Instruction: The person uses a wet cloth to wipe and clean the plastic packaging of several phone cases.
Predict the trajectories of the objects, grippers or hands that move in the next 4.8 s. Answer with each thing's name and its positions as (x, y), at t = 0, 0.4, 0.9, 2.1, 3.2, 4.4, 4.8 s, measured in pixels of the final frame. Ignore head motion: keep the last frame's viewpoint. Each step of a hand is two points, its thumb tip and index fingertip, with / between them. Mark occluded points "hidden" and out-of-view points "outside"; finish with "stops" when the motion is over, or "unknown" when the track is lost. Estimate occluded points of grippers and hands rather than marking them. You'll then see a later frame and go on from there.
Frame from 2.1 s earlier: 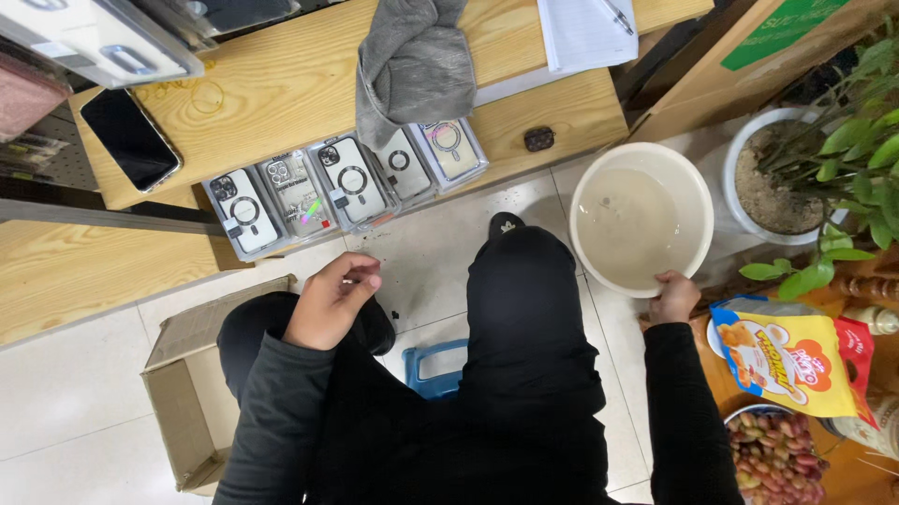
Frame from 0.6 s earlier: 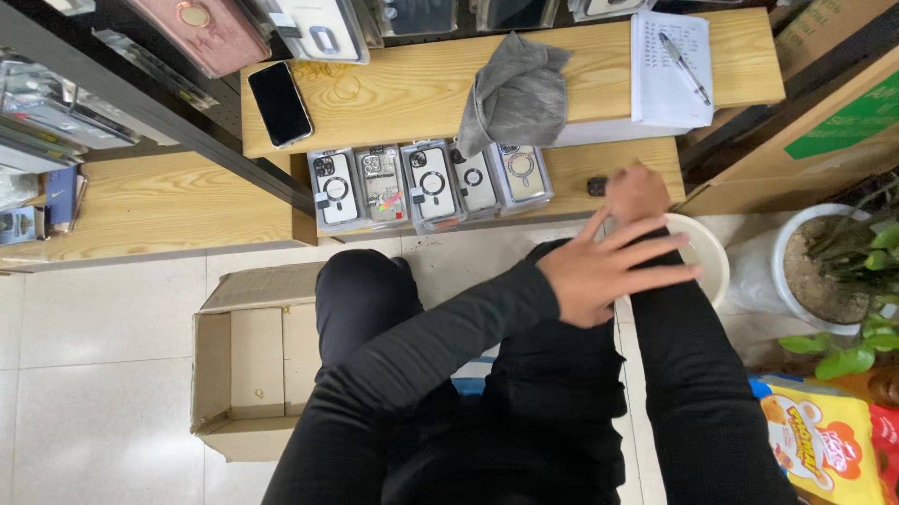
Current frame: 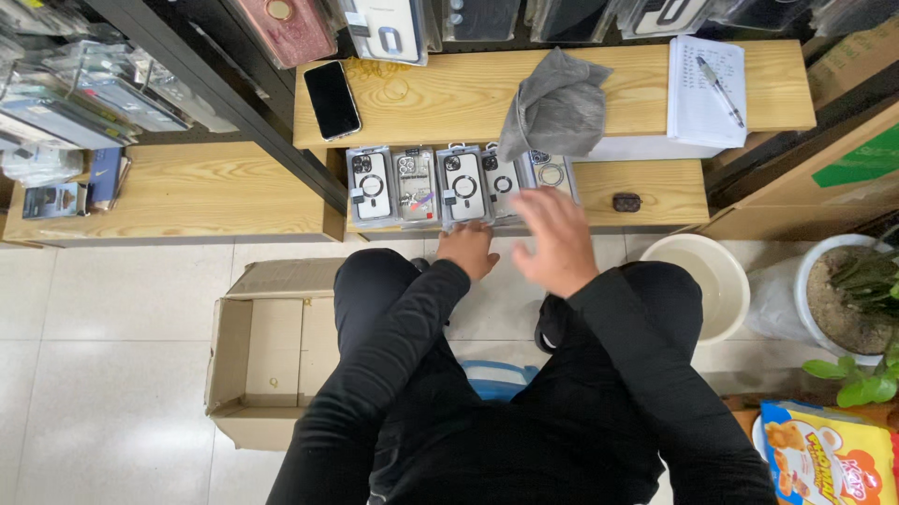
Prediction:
gray cleaning cloth: (556, 107) (556, 107) (557, 98) (504, 151) (517, 128) (511, 101) (510, 100)
left hand: (502, 257)/(491, 237) (508, 231)/(476, 221) (530, 111)/(515, 94) (440, 145)/(428, 119) (433, 114)/(434, 100) (469, 105)/(472, 90) (452, 147)/(451, 135)
right hand: (518, 253)/(508, 210) (467, 274)/(437, 245) (580, 105)/(593, 95) (570, 137)/(569, 125) (619, 104)/(615, 93) (554, 90)/(552, 78) (577, 142)/(573, 129)

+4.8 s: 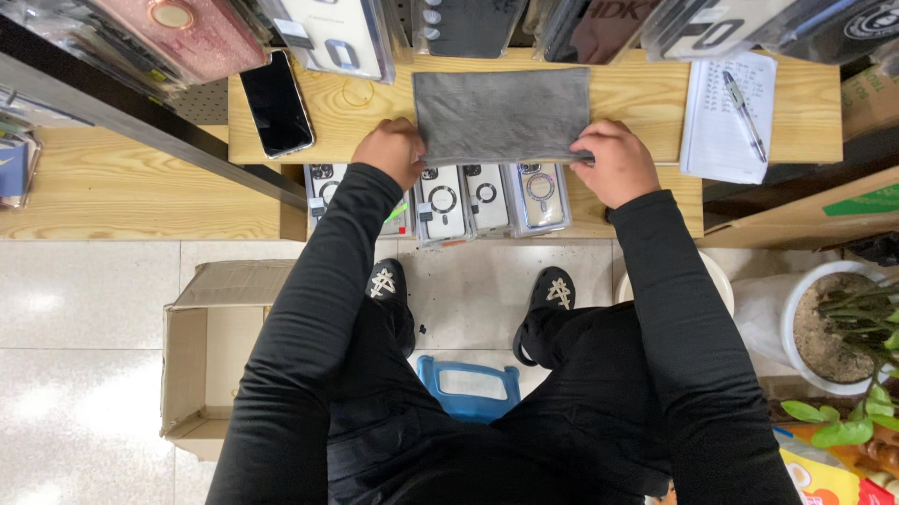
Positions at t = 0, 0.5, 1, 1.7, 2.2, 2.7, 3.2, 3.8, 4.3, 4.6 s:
left hand: (430, 170)/(429, 154) (426, 170)/(422, 161) (427, 175)/(426, 167) (442, 163)/(433, 155) (480, 118)/(463, 73) (487, 116)/(465, 73) (477, 128)/(453, 82) (450, 162)/(430, 98) (449, 192)/(426, 127) (460, 181)/(444, 120)
right hand: (577, 170)/(573, 155) (586, 163)/(582, 151) (590, 161)/(584, 157) (567, 150)/(571, 143) (481, 130)/(488, 84) (504, 121)/(519, 79) (536, 106)/(551, 78) (575, 128)/(592, 112) (573, 119)/(593, 111) (573, 114)/(587, 108)

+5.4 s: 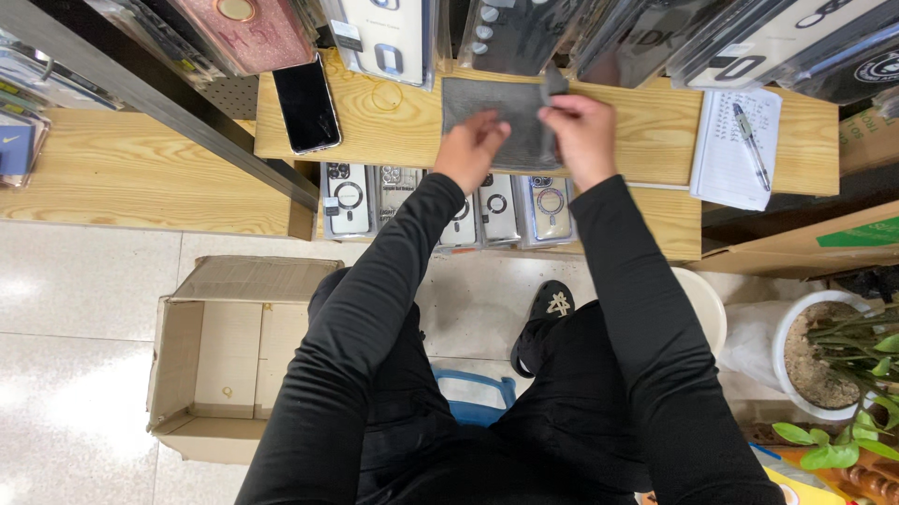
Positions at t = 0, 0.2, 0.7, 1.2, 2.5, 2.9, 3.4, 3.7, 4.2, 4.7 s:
gray cleaning cloth: (508, 122) (494, 115) (493, 120) (486, 122) (483, 127) (483, 127) (483, 127) (482, 127) (487, 130) (525, 165)
left hand: (519, 123)/(507, 110) (492, 89)/(501, 100) (468, 118)/(476, 83) (459, 115)/(459, 90) (495, 144)/(456, 89) (486, 121)/(475, 79) (491, 134)/(461, 82) (488, 188)/(493, 122) (491, 170)/(502, 145) (511, 186)/(500, 171)
right hand: (537, 110)/(548, 99) (494, 128)/(494, 109) (518, 171)/(514, 158) (518, 202)/(516, 190) (486, 135)/(500, 90) (486, 123)/(488, 89) (523, 123)/(532, 90) (548, 155)/(554, 135) (514, 207)/(510, 206) (537, 164)/(532, 172)

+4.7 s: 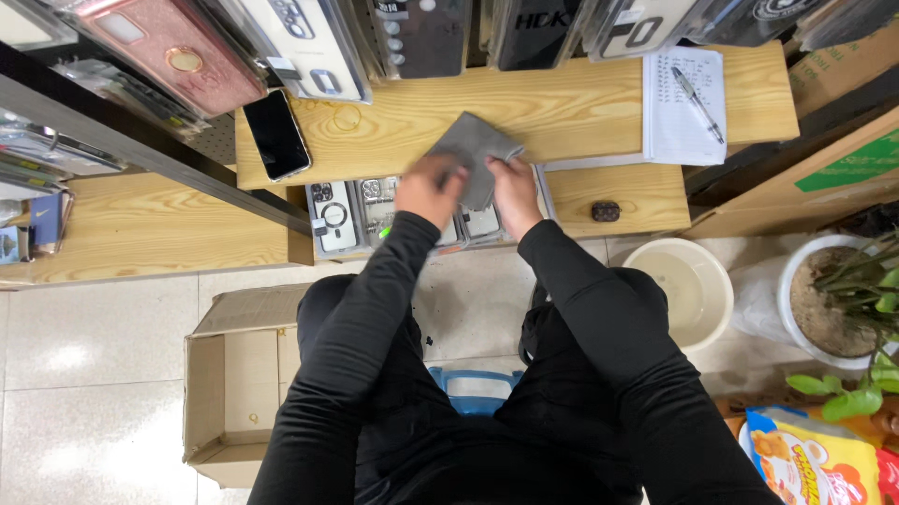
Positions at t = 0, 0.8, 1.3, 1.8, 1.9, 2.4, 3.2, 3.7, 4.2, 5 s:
gray cleaning cloth: (473, 157) (566, 182) (646, 163) (634, 167) (633, 165) (628, 166) (637, 166) (639, 160) (592, 166) (444, 195)
packaged clear phone case with blue trim: (514, 201) (514, 201) (514, 201) (514, 201) (514, 201) (536, 195) (539, 192) (555, 250) (526, 195) (438, 251)
left hand: (465, 179)/(455, 167) (512, 214)/(505, 201) (530, 260)/(514, 253) (516, 233)/(505, 242) (516, 230)/(504, 241) (532, 226)/(513, 231) (522, 224)/(513, 228) (529, 289)/(513, 269) (486, 275)/(485, 210) (428, 220)/(473, 211)
right hand: (486, 155)/(485, 163) (577, 168)/(583, 167) (662, 145)/(660, 148) (656, 147)/(653, 151) (653, 147)/(651, 151) (647, 147)/(646, 150) (650, 142)/(648, 143) (646, 144)/(644, 155) (567, 181)/(558, 184) (451, 250)/(446, 196)

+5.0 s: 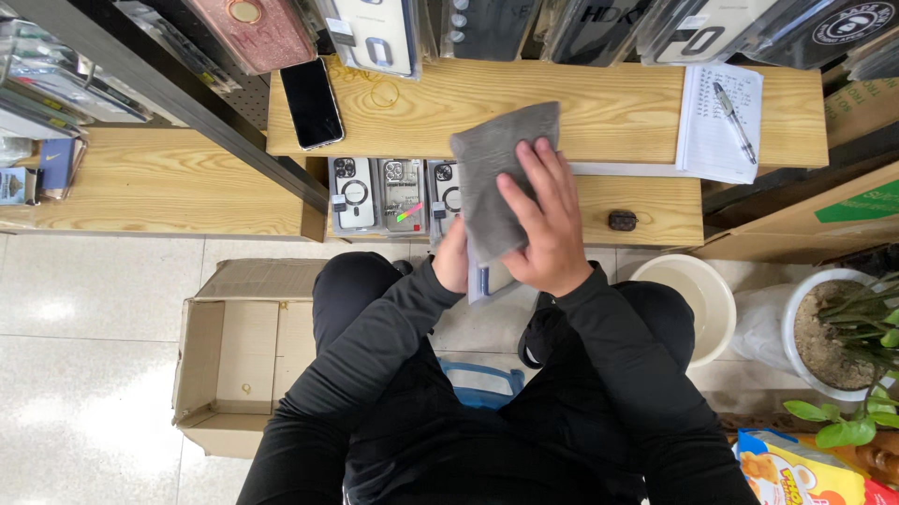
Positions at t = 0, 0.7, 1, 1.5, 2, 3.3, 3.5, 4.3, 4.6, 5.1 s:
gray cleaning cloth: (503, 175) (463, 246) (524, 210) (550, 182) (513, 229) (497, 269) (546, 213) (455, 281) (543, 233) (526, 227)
packaged clear phone case with blue trim: (492, 231) (437, 174) (450, 181) (526, 213) (450, 188) (408, 180) (461, 210) (437, 190) (422, 180) (481, 242)
left hand: (467, 204)/(512, 199) (384, 171)/(451, 142) (439, 206)/(428, 112) (537, 293)/(517, 189) (426, 200)/(431, 142) (351, 159)/(412, 131) (419, 177)/(470, 161) (387, 167)/(438, 139) (368, 155)/(401, 133) (464, 200)/(486, 193)
right hand: (498, 233)/(502, 178) (453, 303)/(433, 248) (534, 216)/(521, 186) (568, 208)/(538, 151) (522, 201)/(523, 197) (515, 266)/(495, 240) (565, 230)/(554, 196) (462, 350)/(414, 311) (580, 226)/(558, 200) (536, 287)/(505, 226)

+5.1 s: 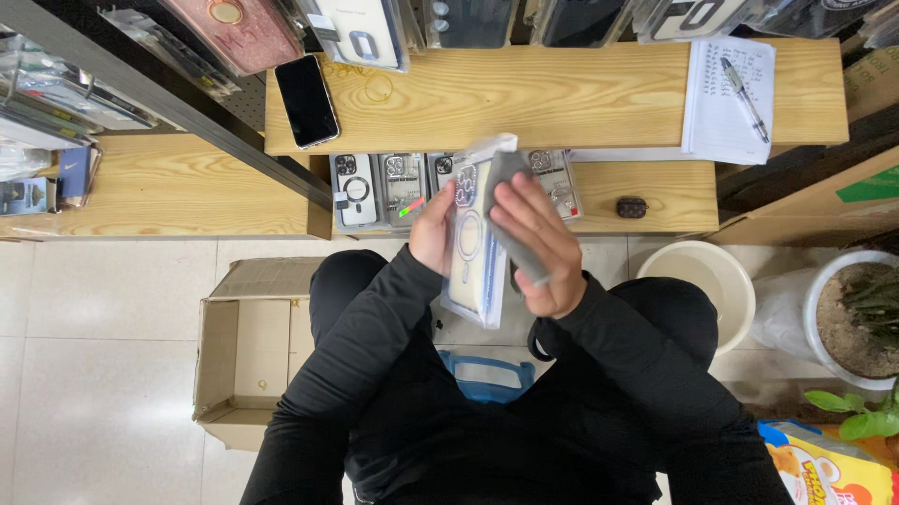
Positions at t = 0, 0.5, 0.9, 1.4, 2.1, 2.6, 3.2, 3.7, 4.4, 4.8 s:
gray cleaning cloth: (514, 217) (542, 247) (528, 213) (512, 268) (521, 169) (446, 269) (519, 218) (449, 267) (540, 215) (538, 230)
packaged clear phone case with blue trim: (478, 234) (437, 181) (475, 211) (413, 169) (491, 219) (427, 185) (466, 198) (416, 192) (507, 225) (489, 214)
left hand: (459, 192)/(482, 184) (394, 158)/(414, 137) (424, 176)/(434, 153) (347, 169)/(386, 130) (520, 234)/(491, 158) (404, 160)/(404, 137) (483, 200)/(426, 141) (394, 158)/(389, 139) (528, 270)/(495, 170) (514, 255)/(487, 171)
right hand: (524, 279)/(493, 217) (612, 269)/(566, 231) (537, 244)/(511, 188) (538, 261)/(503, 223) (515, 235)/(499, 180) (463, 341)/(427, 278) (537, 245)/(507, 195) (458, 317)/(430, 269) (571, 225)/(527, 178) (556, 242)/(524, 184)

